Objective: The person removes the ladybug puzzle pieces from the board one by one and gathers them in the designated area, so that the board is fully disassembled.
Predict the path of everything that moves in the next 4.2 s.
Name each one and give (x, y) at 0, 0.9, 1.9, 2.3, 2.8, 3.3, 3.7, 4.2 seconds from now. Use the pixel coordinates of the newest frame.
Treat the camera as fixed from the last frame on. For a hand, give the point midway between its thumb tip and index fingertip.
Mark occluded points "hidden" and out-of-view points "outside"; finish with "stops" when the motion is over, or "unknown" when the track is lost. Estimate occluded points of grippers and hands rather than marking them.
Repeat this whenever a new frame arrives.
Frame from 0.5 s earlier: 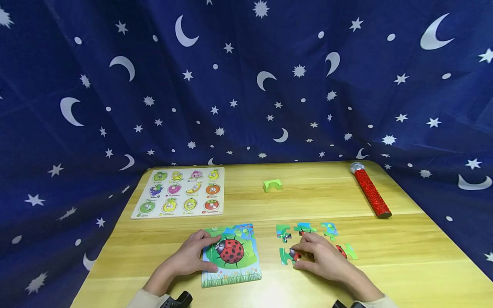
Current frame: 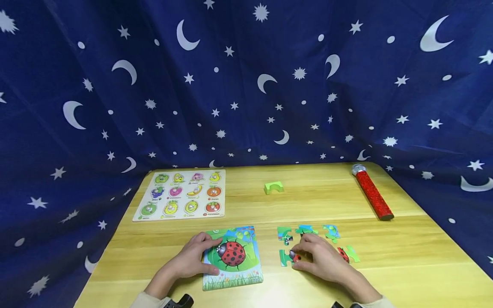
left hand: (226, 258) (226, 259) (227, 259) (226, 259) (231, 257) (236, 257) stops
right hand: (298, 263) (300, 262) (306, 258) (261, 264) (251, 271) (257, 273) stops

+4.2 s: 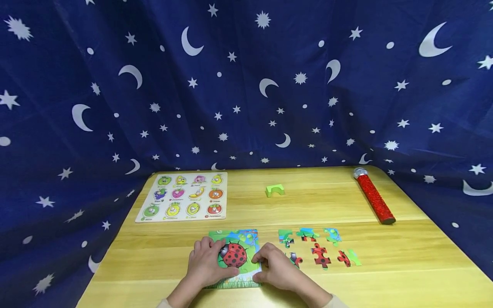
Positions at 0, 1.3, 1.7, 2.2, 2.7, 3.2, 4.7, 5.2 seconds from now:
light green and white corner jigsaw piece: (250, 275) (277, 270) (316, 265) (358, 270) (354, 280) (359, 285) stops
right hand: (257, 277) (287, 279) (327, 272) (371, 278) (368, 288) (373, 293) (368, 290) (260, 278)

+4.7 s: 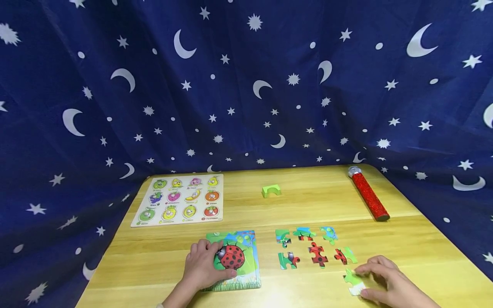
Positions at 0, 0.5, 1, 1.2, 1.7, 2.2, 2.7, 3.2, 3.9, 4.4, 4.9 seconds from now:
grass edge jigsaw piece with ladybug legs: (233, 282) (233, 282) (233, 282) (233, 282) (233, 282) (233, 282) (233, 282) (229, 280) (231, 278) (234, 273) (287, 267)
left hand: (234, 262) (235, 263) (235, 262) (233, 262) (225, 264) stops
right hand: (364, 286) (258, 279) (243, 279) (243, 281) (242, 282) (240, 283) (240, 284) (240, 284) (242, 284) (246, 279) (297, 273)

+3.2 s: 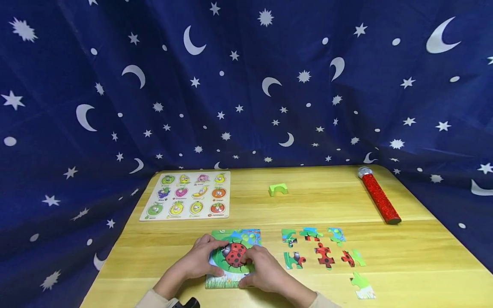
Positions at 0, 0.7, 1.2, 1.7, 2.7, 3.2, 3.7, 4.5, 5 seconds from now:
grass edge jigsaw piece with ladybug legs: (234, 278) (236, 276) (239, 272) (293, 268) (333, 275) (332, 283) stops
right hand: (245, 282) (247, 283) (251, 278) (303, 274) (346, 281) (345, 289) stops

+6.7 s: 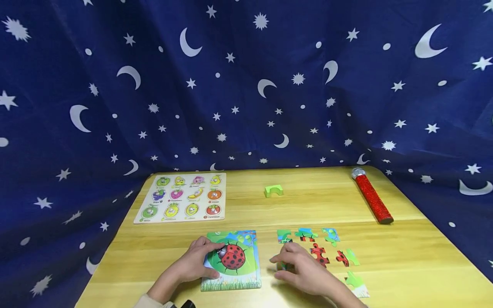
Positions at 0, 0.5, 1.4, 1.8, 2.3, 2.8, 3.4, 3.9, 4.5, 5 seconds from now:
dark green and white corner jigsaw piece: (212, 283) (212, 283) (212, 283) (212, 283) (212, 283) (212, 283) (214, 278) (222, 266) (228, 259) (308, 257)
ladybug puzzle board: (232, 259) (232, 259) (232, 259) (232, 259) (232, 259) (232, 259) (232, 259) (239, 250) stops
left hand: (227, 265) (228, 264) (227, 264) (225, 267) (220, 269) (216, 267) (215, 269) (224, 261) stops
right hand: (279, 273) (231, 277) (226, 279) (226, 278) (226, 281) (226, 282) (225, 282) (236, 270) (239, 266) (319, 266)

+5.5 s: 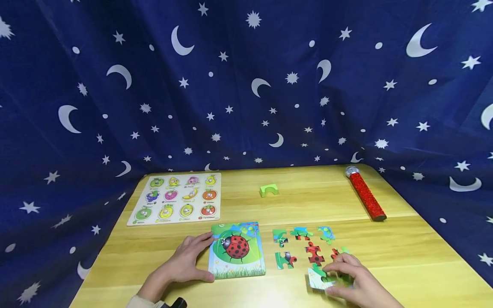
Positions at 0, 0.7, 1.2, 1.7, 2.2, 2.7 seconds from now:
dark green and white corner jigsaw piece: (318, 278) (294, 280) stops
right hand: (332, 285) (305, 288) stops

